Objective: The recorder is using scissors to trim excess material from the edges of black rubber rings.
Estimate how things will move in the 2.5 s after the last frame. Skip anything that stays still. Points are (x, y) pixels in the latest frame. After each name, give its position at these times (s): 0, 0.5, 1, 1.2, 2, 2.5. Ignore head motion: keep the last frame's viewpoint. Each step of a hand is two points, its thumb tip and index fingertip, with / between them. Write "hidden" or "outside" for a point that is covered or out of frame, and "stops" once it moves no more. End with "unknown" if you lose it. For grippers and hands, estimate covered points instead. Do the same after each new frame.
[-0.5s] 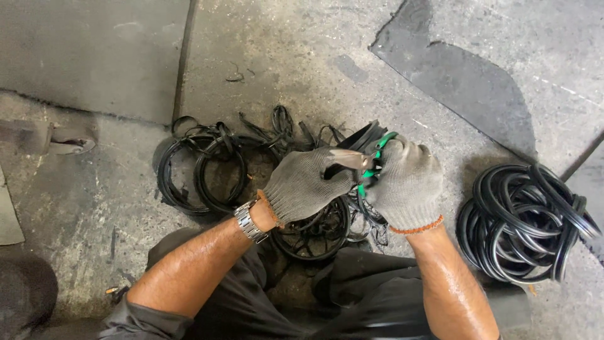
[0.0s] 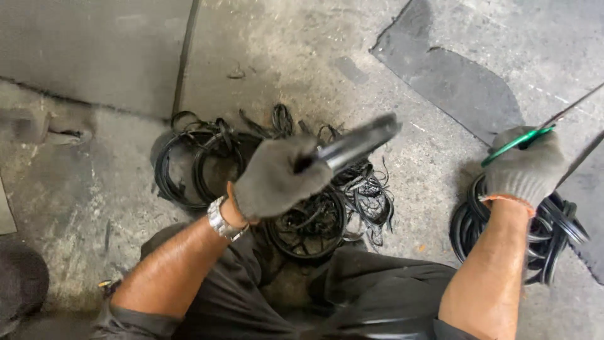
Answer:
black rubber ring: (351, 146) (314, 138) (288, 96) (305, 99) (347, 152) (330, 174)
green-handled scissors: (543, 129) (423, 143) (372, 144) (405, 135) (389, 142) (455, 129)
left hand: (328, 174)/(319, 173) (277, 135)/(287, 135) (204, 84)/(247, 87) (219, 74)/(236, 79) (355, 185)/(341, 200) (328, 183)/(305, 186)
right hand: (517, 131)/(514, 143) (403, 159)/(404, 159) (369, 144)/(355, 144) (388, 144)/(376, 143) (381, 157)/(374, 156) (419, 145)/(418, 148)

